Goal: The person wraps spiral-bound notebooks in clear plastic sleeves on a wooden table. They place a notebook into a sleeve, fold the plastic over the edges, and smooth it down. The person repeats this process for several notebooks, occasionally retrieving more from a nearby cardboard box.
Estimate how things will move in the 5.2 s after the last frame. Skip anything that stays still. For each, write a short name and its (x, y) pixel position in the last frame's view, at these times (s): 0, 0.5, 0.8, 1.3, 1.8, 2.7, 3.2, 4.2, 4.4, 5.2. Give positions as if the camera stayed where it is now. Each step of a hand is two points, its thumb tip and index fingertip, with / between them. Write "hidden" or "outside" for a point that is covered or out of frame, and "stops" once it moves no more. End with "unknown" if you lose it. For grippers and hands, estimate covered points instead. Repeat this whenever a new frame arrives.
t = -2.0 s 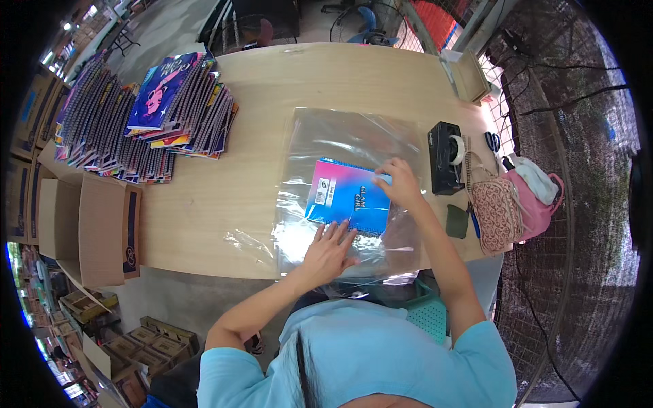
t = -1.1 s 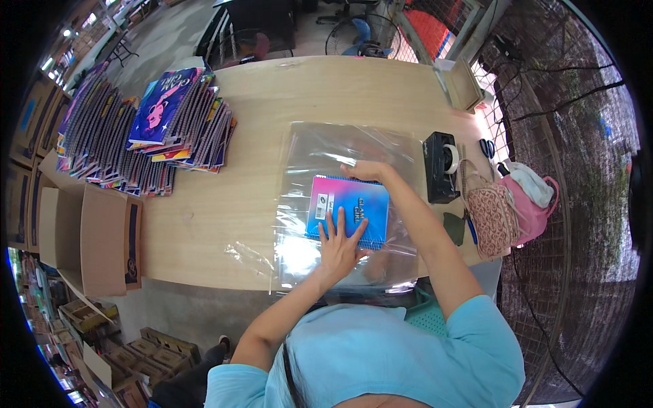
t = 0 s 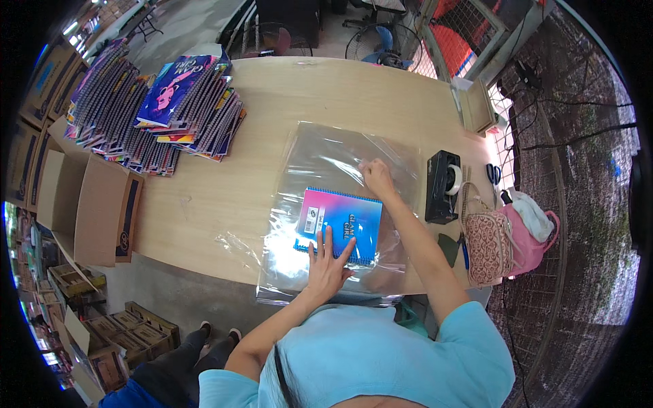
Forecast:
clear plastic wrapping sheet: (340, 214) (339, 211) (336, 216) (336, 228) (332, 239) (339, 234) (339, 240) (346, 231) (345, 231) (341, 231)
left hand: (353, 273)/(355, 240) (352, 271)/(355, 240) (352, 269)/(356, 239) (350, 264)/(354, 235) (352, 265)/(358, 240) (351, 249)/(345, 226) (320, 266)/(326, 244) (327, 252)/(333, 226) unknown
right hand: (356, 171)/(360, 169) (358, 164)/(363, 159) (359, 166)/(359, 164) (352, 194)/(346, 190) (349, 227)/(341, 218) (345, 236)/(343, 233) (340, 250)/(347, 226) (456, 206)/(457, 209) (453, 199)/(453, 203) (349, 231)/(381, 204)

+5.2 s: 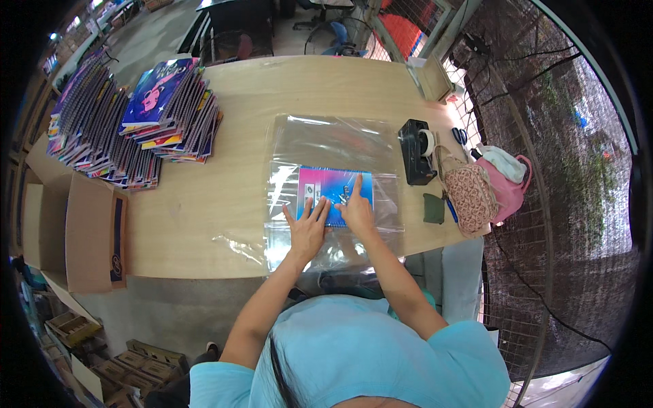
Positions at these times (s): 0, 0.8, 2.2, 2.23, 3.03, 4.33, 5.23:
left hand: (329, 230)/(329, 203) (326, 223)/(318, 216) (307, 258)/(344, 225) (306, 259)/(344, 224) (303, 245)/(314, 223) (316, 254)/(332, 216) (312, 255)/(334, 216)
right hand: (338, 206)/(363, 174) (317, 193)/(318, 160) (355, 208)/(350, 199) (351, 207)/(347, 199) (348, 205)/(348, 197) (388, 149)/(394, 140) (406, 179)/(403, 159)

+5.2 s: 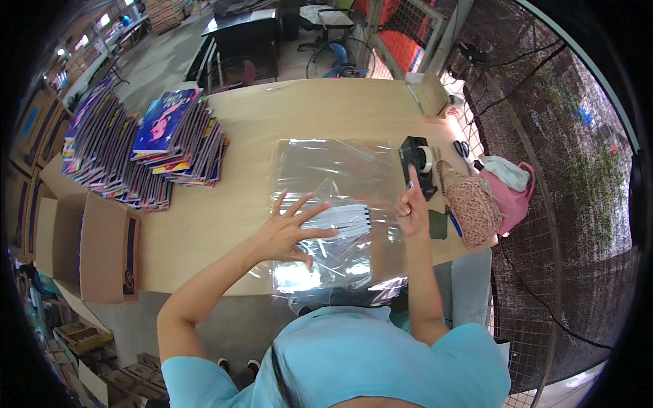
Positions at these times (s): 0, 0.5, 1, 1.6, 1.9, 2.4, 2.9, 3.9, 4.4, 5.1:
left hand: (313, 272)/(334, 235) (336, 252)/(347, 230) (305, 200)/(272, 155) (323, 223)/(315, 213) (322, 230)/(320, 227) (324, 238)/(329, 200) (330, 243)/(333, 209) (347, 241)/(339, 203) (332, 252)/(292, 202) (309, 251)/(285, 192)
right hand: (406, 198)/(404, 177) (338, 218)/(351, 163) (394, 224)/(400, 201) (352, 217)/(350, 202) (353, 233)/(345, 215) (346, 250)/(338, 244) (431, 180)/(431, 183) (335, 248)/(338, 250) (355, 251)/(367, 221) (400, 237)/(400, 190)

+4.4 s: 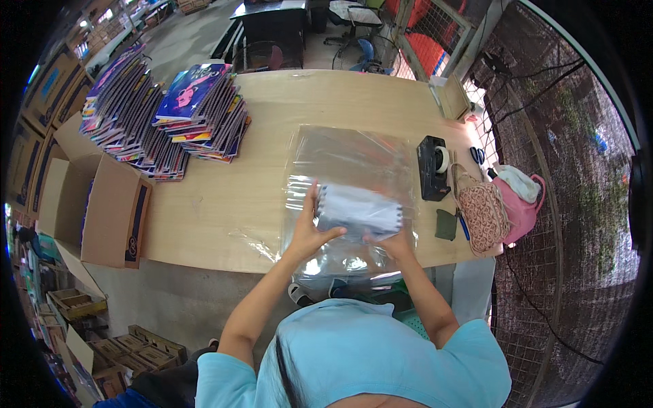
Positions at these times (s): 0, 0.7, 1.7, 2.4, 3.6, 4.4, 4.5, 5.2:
stack of spiral notebooks: (359, 212) (352, 214) (350, 215) (340, 213) (351, 213) stops
clear plastic wrapping sheet: (359, 212) (352, 211) (353, 213) (340, 213) (351, 213) (353, 211) (352, 212) (349, 207)
left hand: (344, 235)/(311, 182) (323, 230)/(306, 171) (328, 247)/(337, 222) (319, 254)/(359, 225) (312, 256)/(345, 223) (314, 251)/(348, 222) (313, 251)/(348, 222) (347, 173)/(341, 145)
right hand: (365, 240)/(379, 212) (412, 226)/(415, 183) (411, 193)/(413, 180) (351, 218)/(351, 192) (444, 196)/(441, 201) (432, 203)/(430, 193) (396, 199)/(413, 163) (366, 232)/(379, 204)

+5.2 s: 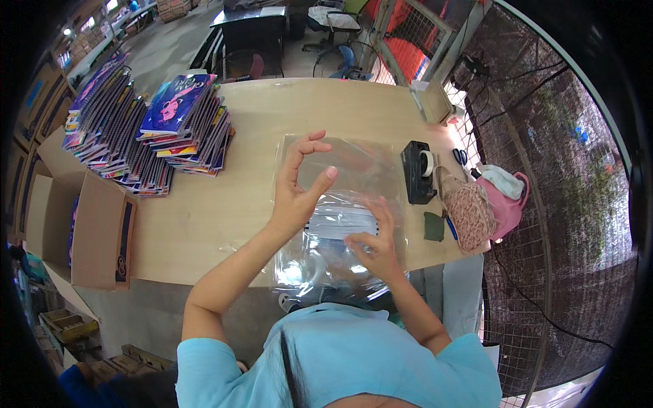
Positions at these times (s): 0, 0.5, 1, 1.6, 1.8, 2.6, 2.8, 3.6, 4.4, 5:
stack of spiral notebooks: (342, 221) (353, 226) (356, 228) (342, 221) (340, 217) (344, 215) (340, 205) (342, 208) (345, 204) (346, 200)
clear plastic wrapping sheet: (342, 219) (353, 227) (357, 229) (341, 217) (340, 213) (343, 213) (340, 205) (342, 208) (345, 204) (345, 200)
left hand: (340, 187)/(332, 158) (355, 241)/(370, 231) (350, 258)/(362, 247) (333, 223)/(318, 219) (334, 220)/(319, 217) (327, 216)/(325, 214) (326, 209)/(323, 208) (327, 212)/(332, 193) (328, 221)/(333, 189) (338, 219)/(338, 185)
right hand: (360, 242)/(370, 213) (364, 247)/(367, 226) (363, 237)/(369, 209) (352, 221)/(363, 218) (352, 217)/(364, 212) (351, 231)/(345, 220) (351, 231)/(350, 222) (347, 232)/(341, 223) (424, 192)/(424, 195) (343, 219)/(345, 227)

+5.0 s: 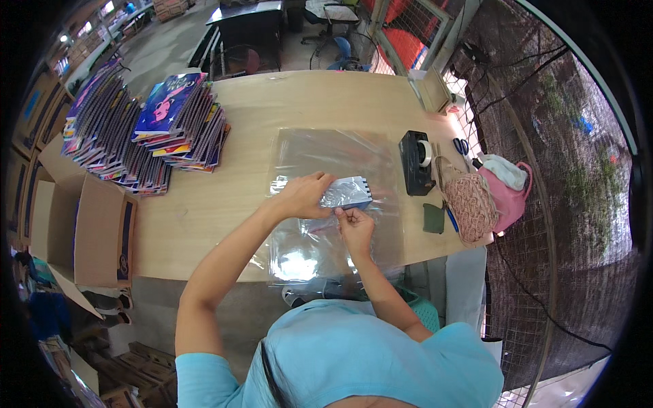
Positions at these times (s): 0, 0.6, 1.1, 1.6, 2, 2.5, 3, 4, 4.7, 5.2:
stack of spiral notebooks: (338, 194) (278, 166) (40, 218) (112, 260) (70, 252) (70, 252) (70, 252) (70, 252) hidden hidden
clear plastic wrapping sheet: (338, 194) (278, 166) (40, 218) (112, 260) (70, 252) (70, 252) (70, 252) (70, 252) hidden hidden
stack of spiral notebooks: (168, 104) (168, 104) (168, 104) (168, 104) (168, 104) (181, 108) (184, 99) (359, 184) (349, 199) (354, 206)
left hand: (330, 213)/(330, 178) (289, 267)/(291, 253) (90, 278)/(72, 281) (102, 275)/(92, 279) (87, 272)/(75, 267) (160, 111)/(159, 122) (167, 94)/(169, 97) (342, 213)/(317, 172) (341, 217)/(315, 169) (345, 223)/(319, 185)
right hand: (337, 212)/(340, 221) (351, 172)/(314, 172) (45, 213)/(27, 195) (115, 259)/(101, 244) (67, 254)/(57, 238) (190, 93)/(207, 96) (202, 91)/(202, 93) (380, 204)/(385, 179) (366, 223)/(382, 182) (380, 219)/(379, 193)

